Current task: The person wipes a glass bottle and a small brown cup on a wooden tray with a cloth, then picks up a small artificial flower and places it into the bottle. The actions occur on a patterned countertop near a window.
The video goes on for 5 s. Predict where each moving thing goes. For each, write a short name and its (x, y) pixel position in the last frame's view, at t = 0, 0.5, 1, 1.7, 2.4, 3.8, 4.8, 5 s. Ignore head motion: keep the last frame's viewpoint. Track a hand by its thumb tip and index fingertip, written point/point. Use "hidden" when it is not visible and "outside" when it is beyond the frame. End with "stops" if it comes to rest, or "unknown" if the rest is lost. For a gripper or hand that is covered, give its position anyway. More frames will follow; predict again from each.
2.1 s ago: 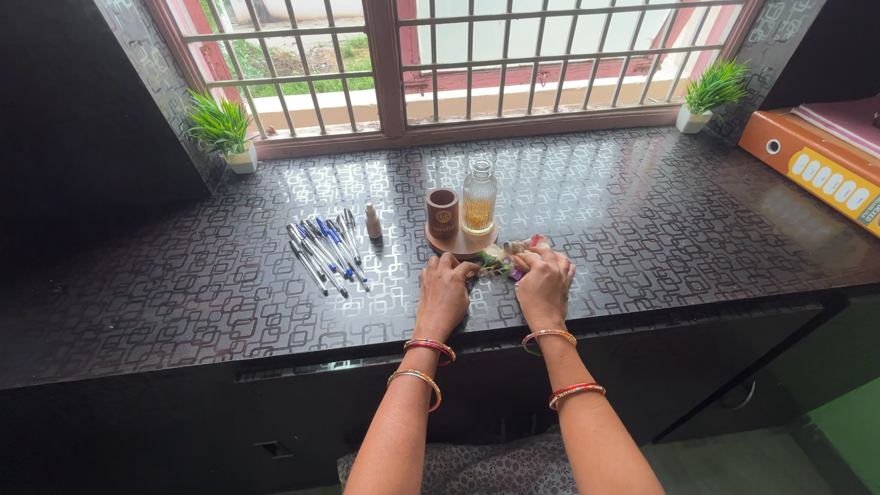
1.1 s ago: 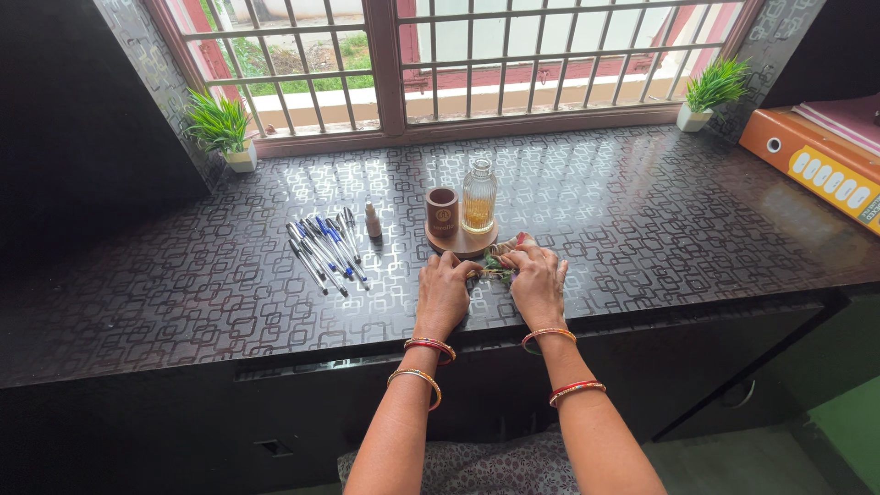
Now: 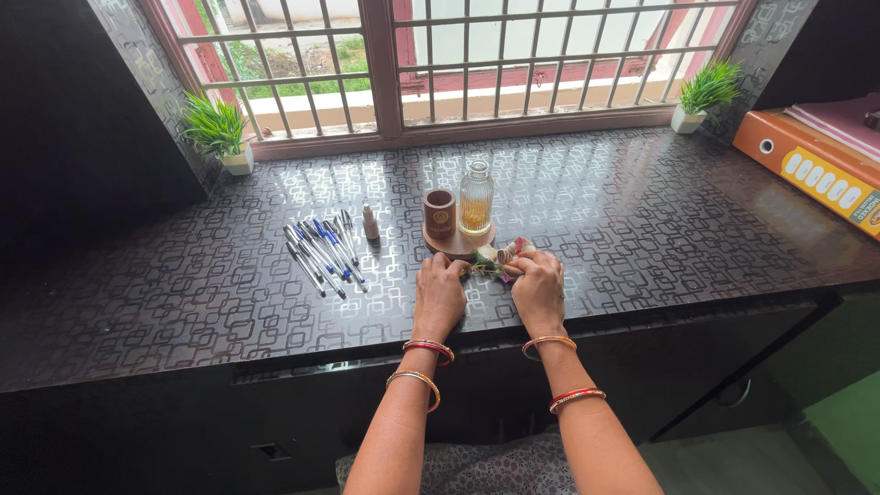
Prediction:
beige and red patterned cloth: (516, 252) (524, 242) (497, 253) (511, 252) (516, 243) (524, 246) (524, 245) (502, 254)
right hand: (516, 267)/(511, 263) (538, 261)/(530, 235) (511, 278)/(493, 266) (520, 272)/(510, 257) (524, 263)/(517, 239) (539, 265)/(531, 243) (538, 265)/(530, 240) (517, 270)/(496, 246)

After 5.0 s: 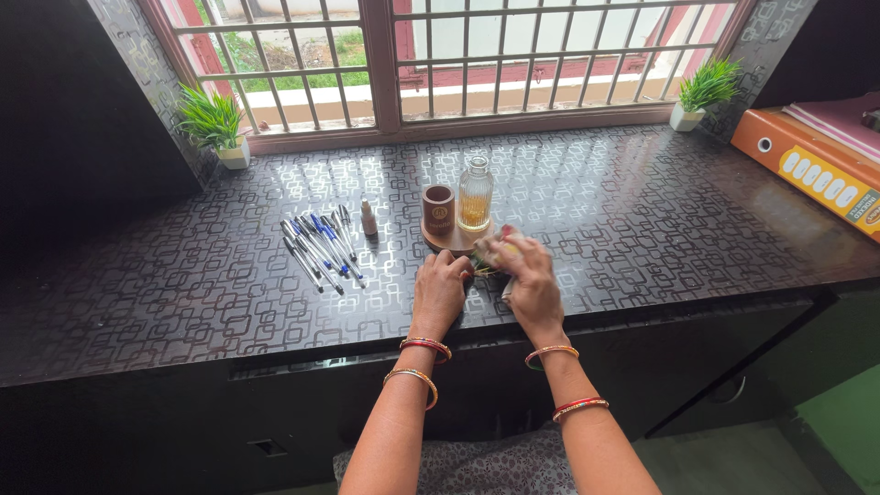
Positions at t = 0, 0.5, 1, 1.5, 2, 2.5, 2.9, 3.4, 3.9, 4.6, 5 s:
beige and red patterned cloth: (502, 252) (494, 253) (504, 246) (504, 246) (500, 248) (523, 244) (503, 256) (511, 248) (532, 244) (558, 253) (558, 253)
right hand: (517, 267)/(495, 243) (507, 271)/(489, 253) (509, 267)/(500, 251) (523, 263)/(498, 238) (508, 268)/(495, 255) (516, 260)/(512, 251) (526, 266)/(505, 252) (515, 265)/(506, 257) (537, 259)/(527, 250) (533, 257)/(536, 232) (527, 277)/(519, 257)

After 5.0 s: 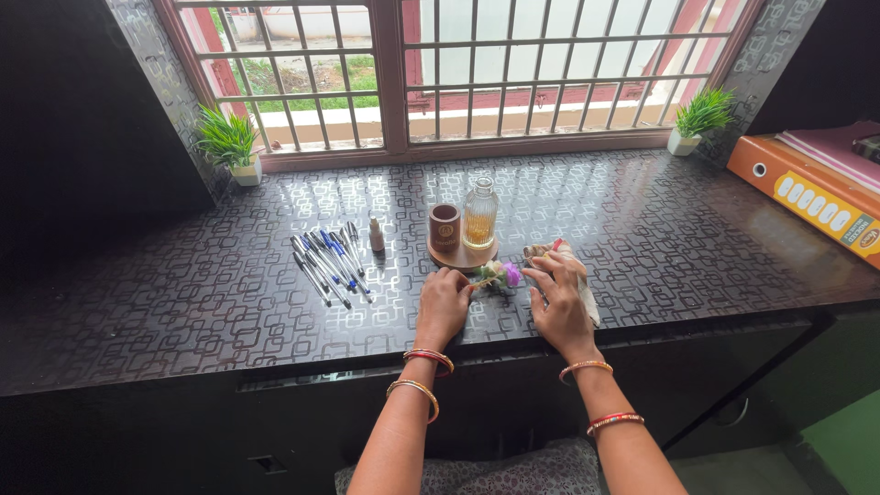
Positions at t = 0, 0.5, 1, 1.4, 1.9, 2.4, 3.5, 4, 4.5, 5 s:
small bunch of purple and cream artificial flowers: (496, 275) (486, 256) (476, 244) (469, 238) (476, 239) (470, 236) (479, 243) (491, 182) (495, 140) (493, 142)
left hand: (471, 288)/(464, 288) (465, 277)/(460, 278) (462, 270)/(458, 265) (459, 270)/(458, 268) (461, 271)/(460, 266) (460, 269)/(459, 267) (460, 271)/(457, 273) (482, 202)/(477, 202) (487, 148)/(484, 145) (483, 158)/(481, 157)
right hand: (532, 291)/(525, 271) (488, 304)/(493, 275) (462, 280)/(460, 270) (457, 281)/(456, 270) (461, 279)/(462, 264) (461, 279)/(461, 260) (461, 278)/(460, 269) (486, 209)/(481, 200) (489, 152)/(490, 141) (483, 163)/(483, 157)

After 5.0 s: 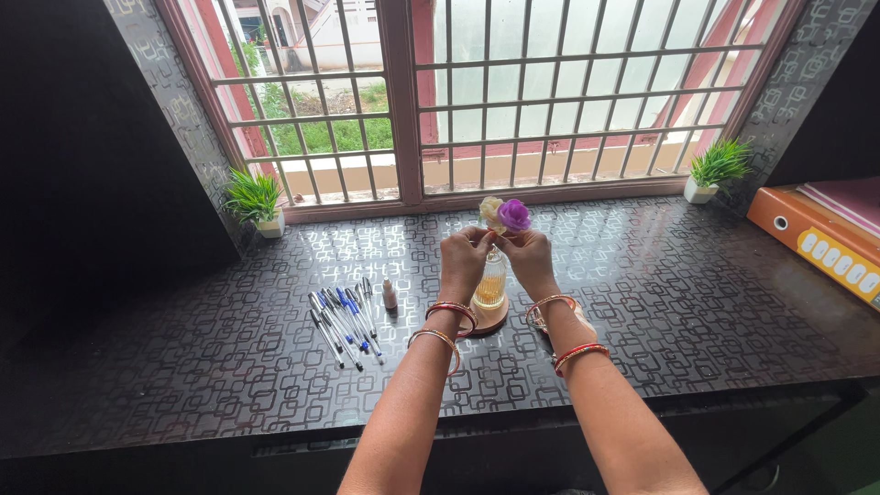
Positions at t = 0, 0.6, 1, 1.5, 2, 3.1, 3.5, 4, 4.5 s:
small bunch of purple and cream artificial flowers: (503, 217) (503, 211) (496, 217) (497, 219) (501, 225) (502, 232) stops
left hand: (493, 234)/(491, 232) (492, 233)/(487, 232) (489, 235)/(487, 232) (495, 234)/(473, 216) (485, 231)/(487, 215) (487, 236)/(493, 233) (491, 243)/(478, 209) (490, 243)/(492, 223) (488, 258)/(467, 220)
right hand: (494, 236)/(495, 229) (492, 236)/(493, 229) (490, 239)/(498, 226) (494, 236)/(496, 226) (488, 241)/(500, 225) (491, 246)/(498, 239) (499, 241)/(509, 214) (500, 237)/(504, 221) (496, 259)/(532, 219)

